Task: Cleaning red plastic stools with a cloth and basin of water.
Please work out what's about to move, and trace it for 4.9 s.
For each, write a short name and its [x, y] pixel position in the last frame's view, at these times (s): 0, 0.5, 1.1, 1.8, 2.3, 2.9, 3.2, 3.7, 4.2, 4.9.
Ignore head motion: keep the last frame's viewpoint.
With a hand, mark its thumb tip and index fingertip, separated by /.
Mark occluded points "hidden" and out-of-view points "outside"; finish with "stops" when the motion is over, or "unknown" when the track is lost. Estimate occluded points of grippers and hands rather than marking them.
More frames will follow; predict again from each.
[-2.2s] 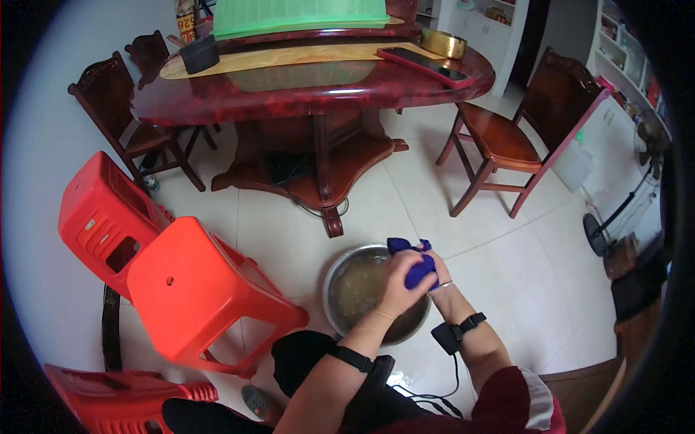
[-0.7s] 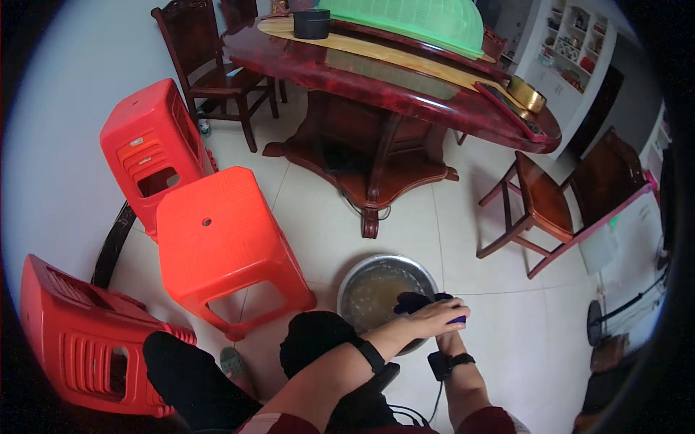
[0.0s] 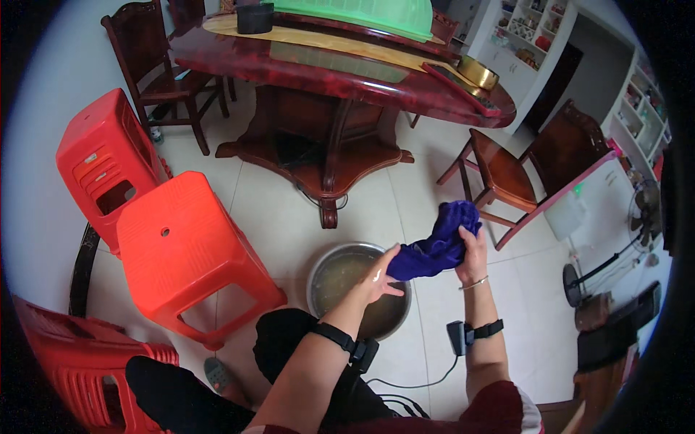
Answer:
purple cloth: [440, 245] [447, 241] [484, 213] [476, 205] [364, 258] [410, 271] [452, 233] [397, 275] [393, 283] [422, 249]
left hand: [400, 249]/[401, 250] [402, 264]/[401, 259] [394, 242]/[393, 225] [394, 253]/[388, 245] [419, 271]/[424, 247] [394, 235]/[388, 225] [384, 218]/[399, 219] [406, 239]/[399, 243] [404, 267]/[388, 257] [382, 221]/[415, 227]
right hand: [461, 227]/[462, 212] [545, 171]/[529, 170] [615, 87]/[600, 85] [588, 116]/[574, 122] [430, 251]/[392, 269] [432, 265]/[408, 266] [464, 242]/[432, 233] [394, 294]/[387, 282] [386, 314]/[399, 281] [449, 242]/[419, 240]

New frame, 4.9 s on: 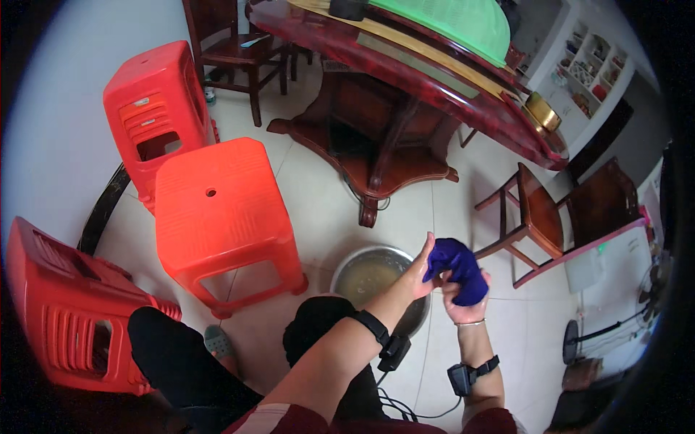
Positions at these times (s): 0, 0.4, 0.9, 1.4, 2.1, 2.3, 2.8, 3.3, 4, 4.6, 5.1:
purple cloth: [458, 268] [433, 291] [438, 291] [454, 263] [425, 277] [420, 290] [414, 313] [400, 300] [359, 265] [241, 290] [229, 276]
left hand: [429, 233]/[456, 245] [450, 264]/[443, 264] [448, 272]/[443, 258] [453, 246]/[447, 243] [432, 242]/[430, 258] [433, 258]/[427, 271] [425, 295]/[423, 297] [423, 290]/[417, 291] [375, 311]/[363, 298] [206, 339]/[201, 330] [242, 309]/[234, 265]
right hand: [484, 268]/[457, 259] [420, 310]/[445, 269] [429, 304]/[438, 273] [473, 249]/[460, 248] [425, 295]/[425, 289] [414, 314]/[416, 307] [397, 334]/[395, 329] [407, 334]/[401, 329] [400, 282]/[394, 267] [247, 204]/[232, 186] [256, 115]/[202, 75]

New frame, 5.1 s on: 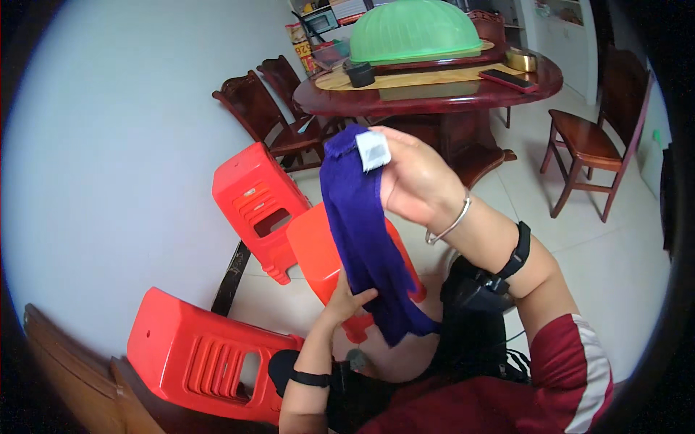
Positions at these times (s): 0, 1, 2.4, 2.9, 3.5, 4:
purple cloth: [365, 239] [383, 294] [375, 271] [416, 293] [393, 221] [346, 223]
single red plastic stool: [337, 260] [337, 260] [337, 260] [337, 260] [353, 259] [345, 268]
left hand: [377, 290]/[363, 266] [342, 264]/[366, 260] [331, 277]/[304, 264] [465, 295]/[470, 262] [342, 265]/[316, 252] [306, 261]/[303, 262]
right hand: [364, 138]/[351, 134] [384, 263]/[374, 278] [416, 216]/[433, 203] [417, 297]/[420, 293] [367, 247]/[371, 240] [326, 221]/[330, 216]

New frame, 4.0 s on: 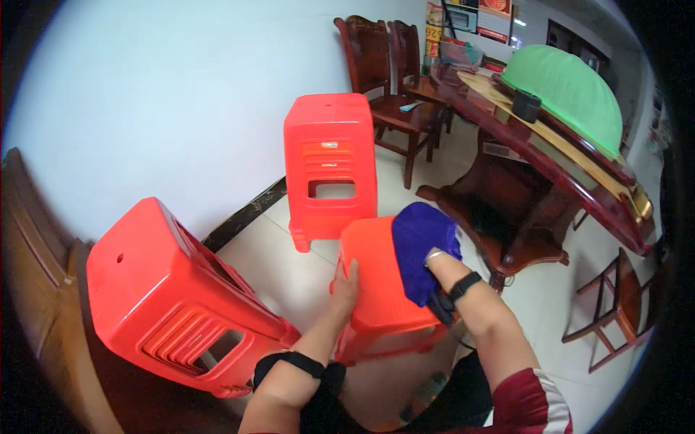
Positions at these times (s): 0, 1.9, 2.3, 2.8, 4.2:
purple cloth: [421, 247] [405, 278] [390, 277] [374, 280] [521, 337]
single red plastic stool: [386, 288] [416, 298] [416, 298] [420, 287] [433, 302]
left hand: [355, 261]/[347, 255] [335, 270]/[332, 261] [377, 298]/[386, 290] [391, 265]/[385, 241] [423, 289]/[423, 269]
right hand: [403, 231]/[409, 228] [368, 274]/[379, 269] [367, 308]/[362, 302] [418, 294]/[436, 265] [519, 315]/[524, 295]

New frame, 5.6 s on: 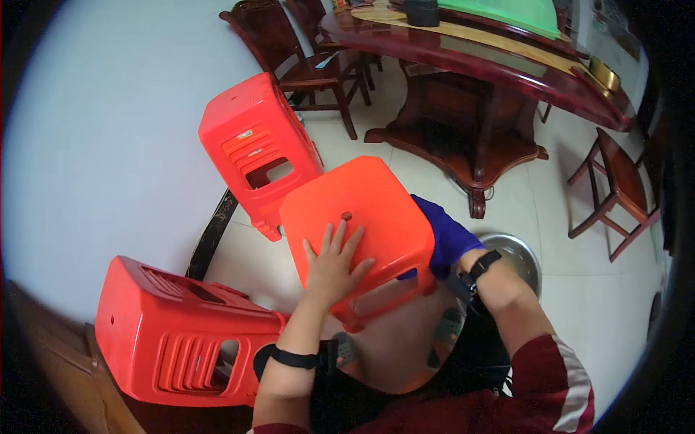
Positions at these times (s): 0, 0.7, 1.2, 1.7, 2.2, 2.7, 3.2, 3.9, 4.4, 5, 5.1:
purple cloth: [443, 237] [411, 274] [424, 290] [401, 295] [414, 297] [417, 289] [456, 249] [448, 256] [426, 260] [423, 232] [409, 226]
single red plastic stool: [359, 239] [360, 232] [383, 243] [383, 239] [383, 241] [382, 241] [386, 246] [387, 247] [360, 238] [370, 251] [366, 248]
left hand: [368, 259]/[359, 227] [285, 238]/[289, 236] [336, 265]/[337, 266] [333, 261]/[337, 257] [332, 264]/[335, 263] [332, 263]/[335, 262] [388, 272]/[384, 271] [394, 311]/[388, 311] [391, 265]/[388, 274] [404, 284]/[397, 292] [407, 283]/[398, 291]
right hand: [408, 236]/[397, 202] [380, 259]/[386, 253] [401, 299]/[396, 287] [371, 299]/[361, 292] [385, 302]/[383, 301] [395, 296]/[383, 293] [438, 253]/[435, 226] [438, 234]/[441, 222] [417, 262]/[425, 249] [403, 213]/[404, 208] [389, 203]/[390, 199]

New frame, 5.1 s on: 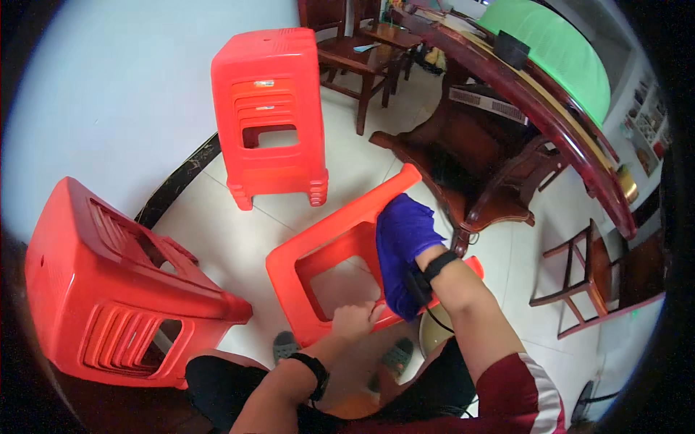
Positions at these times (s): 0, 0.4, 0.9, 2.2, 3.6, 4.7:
purple cloth: [404, 250] [433, 276] [422, 264] [456, 278] [353, 336] [330, 253]
left hand: [382, 306]/[368, 310] [384, 301]/[370, 304] [380, 303]/[367, 305] [304, 274]/[274, 253] [306, 271]/[278, 251] [289, 265]/[272, 255]
right hand: [393, 220]/[394, 215] [402, 279]/[424, 230] [404, 247]/[408, 217] [436, 269]/[438, 254] [334, 332]/[331, 319] [317, 233]/[317, 229]

